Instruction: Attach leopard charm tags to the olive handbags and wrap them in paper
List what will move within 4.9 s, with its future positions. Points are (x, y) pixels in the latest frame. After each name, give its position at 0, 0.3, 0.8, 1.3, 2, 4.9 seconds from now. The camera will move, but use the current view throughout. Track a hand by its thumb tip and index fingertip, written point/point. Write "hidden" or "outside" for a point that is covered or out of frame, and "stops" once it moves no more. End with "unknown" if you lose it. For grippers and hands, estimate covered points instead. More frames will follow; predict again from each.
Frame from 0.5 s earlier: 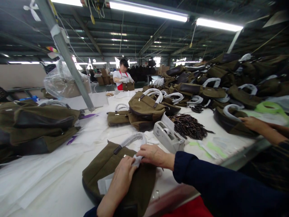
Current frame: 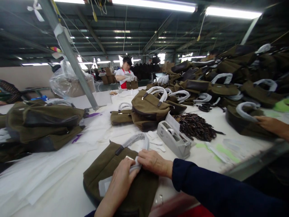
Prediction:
olive handbag with wrapped handles: (116, 174) (116, 174) (121, 179) (121, 184) (122, 185) (121, 189)
white wrapping paper strip: (115, 180) (113, 180) (127, 178) (116, 190) (118, 200) (143, 194)
left hand: (136, 169)/(137, 166) (136, 170)/(137, 167) (122, 184)/(125, 174) (112, 190)/(110, 182) outside (148, 206)/(141, 201)
right hand: (140, 163)/(141, 163) (139, 164)/(139, 165) (135, 172)/(130, 163) (129, 180)/(125, 176) (127, 183)/(127, 183) (198, 150)/(200, 155)

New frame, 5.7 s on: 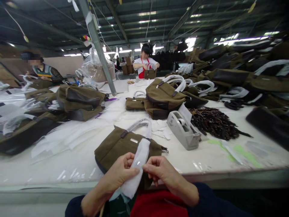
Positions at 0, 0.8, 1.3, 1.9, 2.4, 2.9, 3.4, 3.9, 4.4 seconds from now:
olive handbag with wrapped handles: (126, 154) (126, 154) (126, 154) (122, 158) (113, 153) (116, 149) (116, 148) (110, 153) (115, 154)
white wrapping paper strip: (137, 167) (136, 163) (137, 160) (118, 146) (114, 143) (110, 136) hidden hidden hidden
coiled black strap: hidden hidden hidden hidden hidden hidden (118, 149) (122, 157) (152, 135)
left hand: (143, 170)/(140, 163) (140, 164)/(139, 160) (139, 160)/(139, 159) (99, 152)/(91, 144) (108, 135)/(108, 128) (134, 137)/(135, 140) (94, 135)/(101, 137) (78, 136)/(87, 140) (71, 131)/(83, 135)
right hand: (142, 166)/(148, 172) (146, 166)/(139, 161) (141, 165)/(138, 164) (149, 161)/(146, 150) (150, 159)/(144, 154) (161, 142)/(158, 138) (132, 145)/(131, 147) (131, 165)/(121, 156) (160, 125)/(153, 128)

